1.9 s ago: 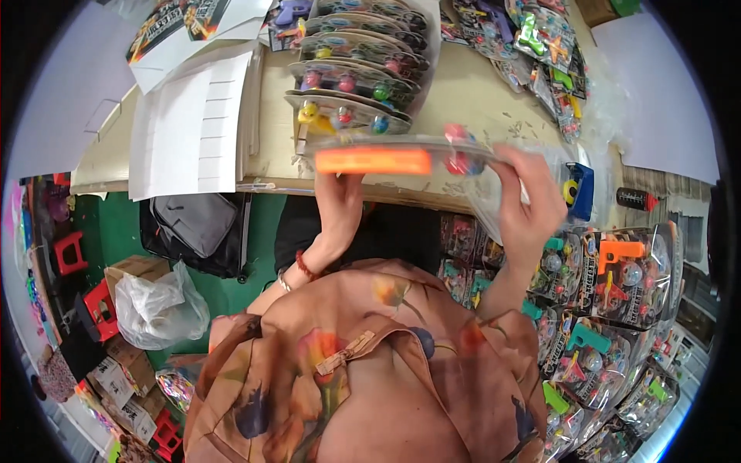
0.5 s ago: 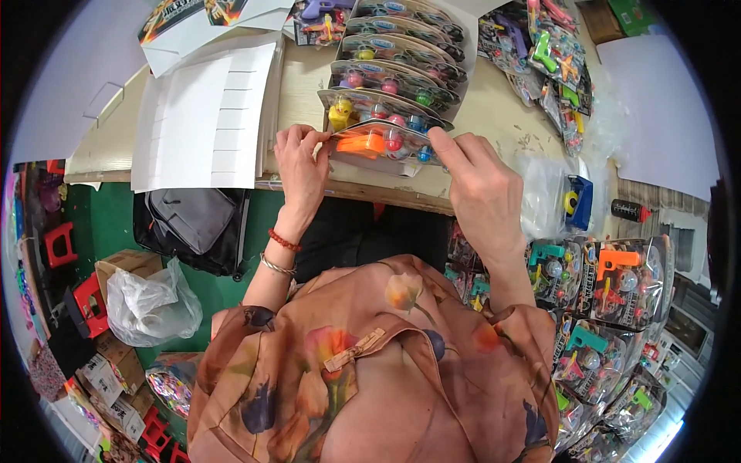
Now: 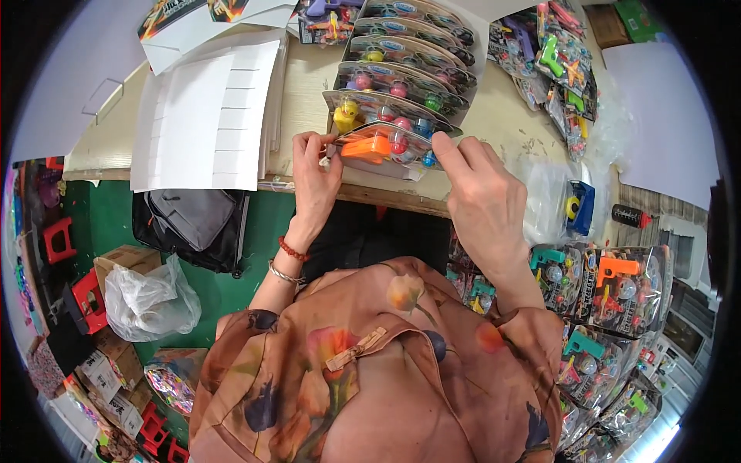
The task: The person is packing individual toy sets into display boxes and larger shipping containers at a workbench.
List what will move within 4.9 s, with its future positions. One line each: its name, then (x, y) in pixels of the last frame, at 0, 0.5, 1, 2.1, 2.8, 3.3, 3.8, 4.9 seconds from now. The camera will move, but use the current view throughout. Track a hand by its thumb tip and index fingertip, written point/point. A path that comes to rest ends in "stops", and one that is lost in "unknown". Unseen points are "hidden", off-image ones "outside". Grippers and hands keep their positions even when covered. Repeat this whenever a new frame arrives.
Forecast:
orange toy gun blister pack: (388, 146) (376, 148) (415, 176) stops
left hand: (334, 155)/(332, 138) (331, 156)/(325, 136) (285, 99)/(315, 69) outside (340, 88)/(378, 46) (370, 148)/(339, 112) (335, 127)/(330, 69) (373, 143)/(380, 97)
right hand: (454, 172)/(443, 146) (428, 167)/(413, 143) (430, 170)/(472, 130) unknown

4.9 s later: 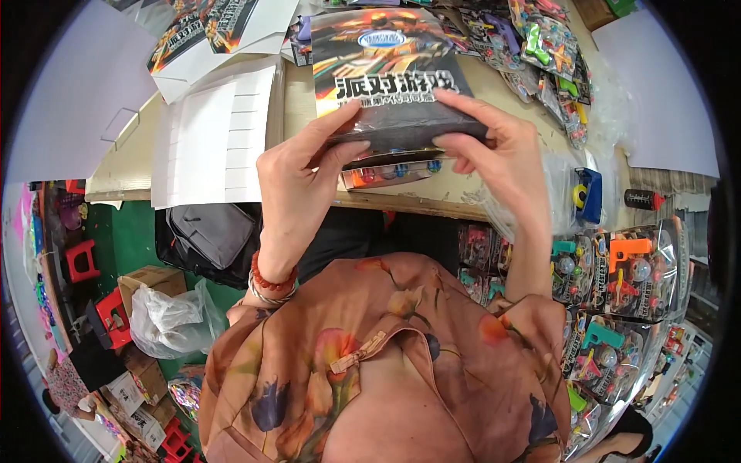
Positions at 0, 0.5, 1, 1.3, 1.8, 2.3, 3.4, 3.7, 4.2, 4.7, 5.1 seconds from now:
left hand: (353, 145)/(351, 103) (336, 151)/(344, 112) (347, 168)/(350, 129) (338, 162)/(345, 127) (340, 174)/(348, 143) (394, 153)/(407, 130) (385, 156)/(398, 129) (397, 172)/(408, 134) (381, 160)/(386, 120) (477, 252)/(497, 236) (483, 230)/(500, 216)
right hand: (453, 142)/(439, 96) (465, 137)/(456, 97) (458, 147)/(450, 107) (455, 153)/(448, 116) (445, 166)/(443, 127) (425, 155)/(433, 132) (541, 168)/(559, 164) (525, 138)/(526, 122) (535, 156)/(547, 141) (555, 188)/(558, 187) (579, 176)/(582, 178)

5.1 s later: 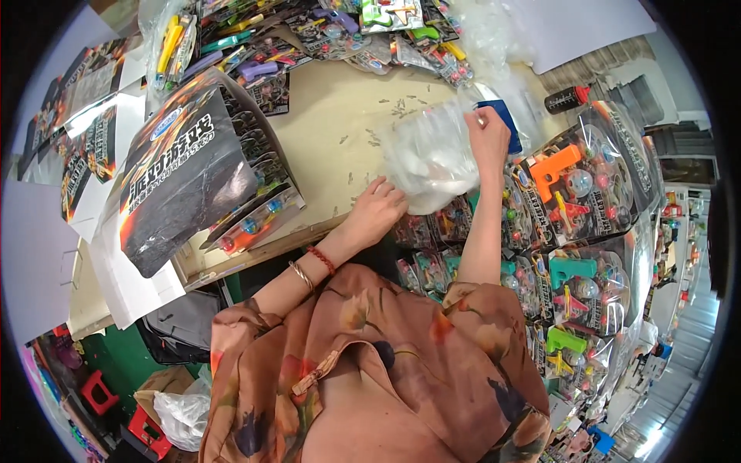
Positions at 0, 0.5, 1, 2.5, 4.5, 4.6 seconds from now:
clear plastic bag: (431, 153) (433, 156) (433, 158) (415, 139) (307, 189) (308, 185)
left hand: (393, 221)/(404, 199) (437, 149)/(434, 146) (418, 129)/(412, 134) (377, 17)/(406, 36) (150, 113)/(183, 44) (153, 112)/(183, 47)
right hand: (471, 116)/(476, 116) (457, 138)/(465, 146) (470, 128)/(470, 133) (451, 86)/(466, 41) (386, 187)/(396, 192) (390, 178)/(397, 176)

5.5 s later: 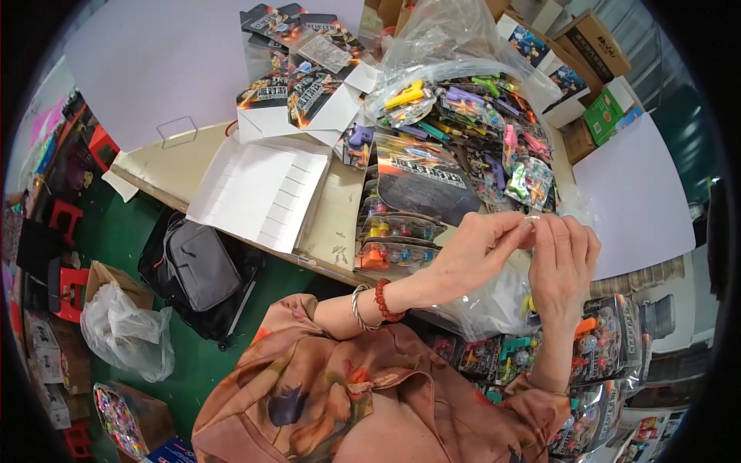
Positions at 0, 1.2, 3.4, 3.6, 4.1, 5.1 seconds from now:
clear plastic bag: (492, 272) (469, 221) (409, 232) (405, 233) (404, 239) (400, 251)
left hand: (525, 230)/(530, 228) (412, 50)/(448, 72) (381, 170)/(370, 124) (381, 175)/(393, 146) (389, 178)/(396, 157) (393, 147)/(374, 140)
right hand: (542, 236)/(544, 213) (416, 199)/(399, 156) (435, 182)/(438, 151) (436, 192)/(421, 166) (440, 195)/(419, 169) (435, 188)/(423, 165)

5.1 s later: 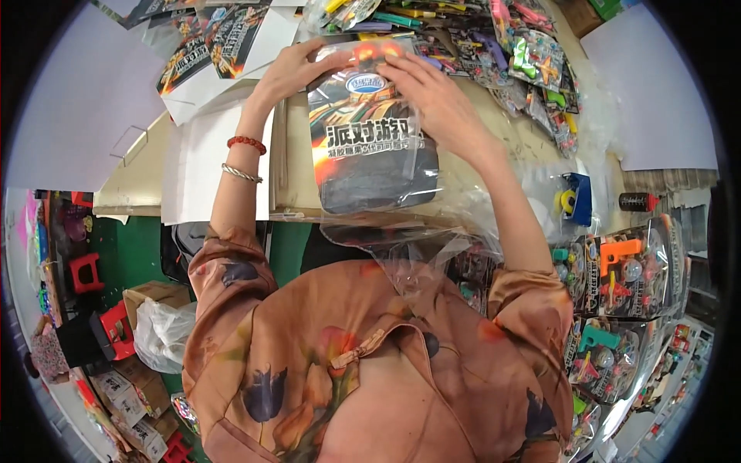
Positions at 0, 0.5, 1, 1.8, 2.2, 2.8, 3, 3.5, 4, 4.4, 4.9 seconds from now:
printed cardboard display box: (370, 131) (383, 126) (389, 126) (385, 158) stops
clear plastic bag: (391, 179) (407, 179) (422, 180) (400, 230) (403, 253) (396, 237) (383, 223) (385, 195) (387, 212) (390, 206) (391, 217)
left hand: (343, 57)/(322, 56) (368, 149)/(372, 99) (382, 198)/(379, 152) (302, 167)/(338, 159) (338, 179)/(335, 143) (338, 182)/(335, 167) (326, 179)/(330, 166) (331, 234)/(352, 230) (369, 283)/(381, 275) (371, 260)/(375, 255) (376, 268)/(382, 261)
right hand: (413, 92)/(387, 67) (430, 64)/(420, 57) (461, 47)/(455, 56) (482, 255)/(467, 199) (495, 308)/(491, 208) (449, 307)/(443, 242) (435, 284)/(428, 242) (410, 235)/(413, 229) (420, 245)/(420, 242) (479, 208)/(486, 187) (430, 259)/(434, 241)

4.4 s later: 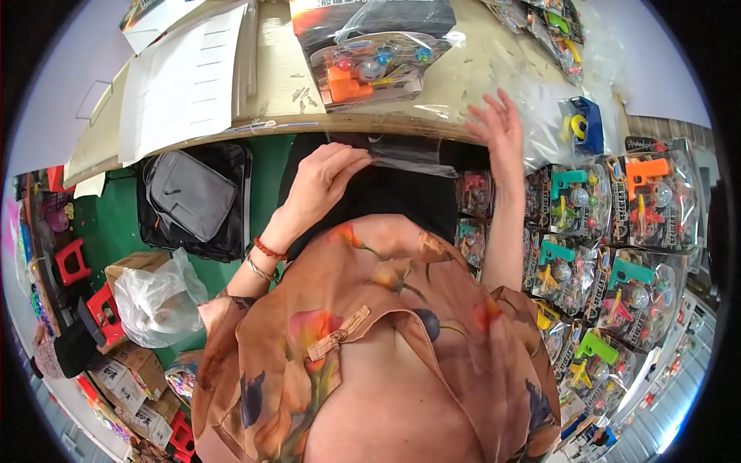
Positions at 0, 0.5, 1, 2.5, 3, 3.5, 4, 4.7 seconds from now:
orange toy gun blister pack: (373, 69) (373, 69) (373, 69) (373, 69) (373, 69) (375, 71) (361, 103) (361, 124)
printed cardboard display box: (370, 32) (370, 32) (370, 32) (370, 32) (370, 32) (371, 23) (359, 45) (360, 65)
clear plastic bag: (382, 98) (385, 105) (386, 107) (386, 98) (396, 101) (376, 91) (361, 116) (365, 111)
left hand: (360, 167)/(365, 159) (368, 169)/(375, 161) (358, 164)/(368, 160) (373, 173)/(379, 166) (363, 205)/(376, 199) (333, 199)/(349, 191) (338, 212)/(335, 209) (344, 189)/(338, 176)
right hand: (489, 109)/(494, 92) (437, 159)/(441, 138) (423, 202)/(418, 176) (402, 189)/(402, 162) (557, 113)/(560, 110) (439, 118)/(422, 99) (405, 146)/(398, 141) (405, 211)/(407, 200)

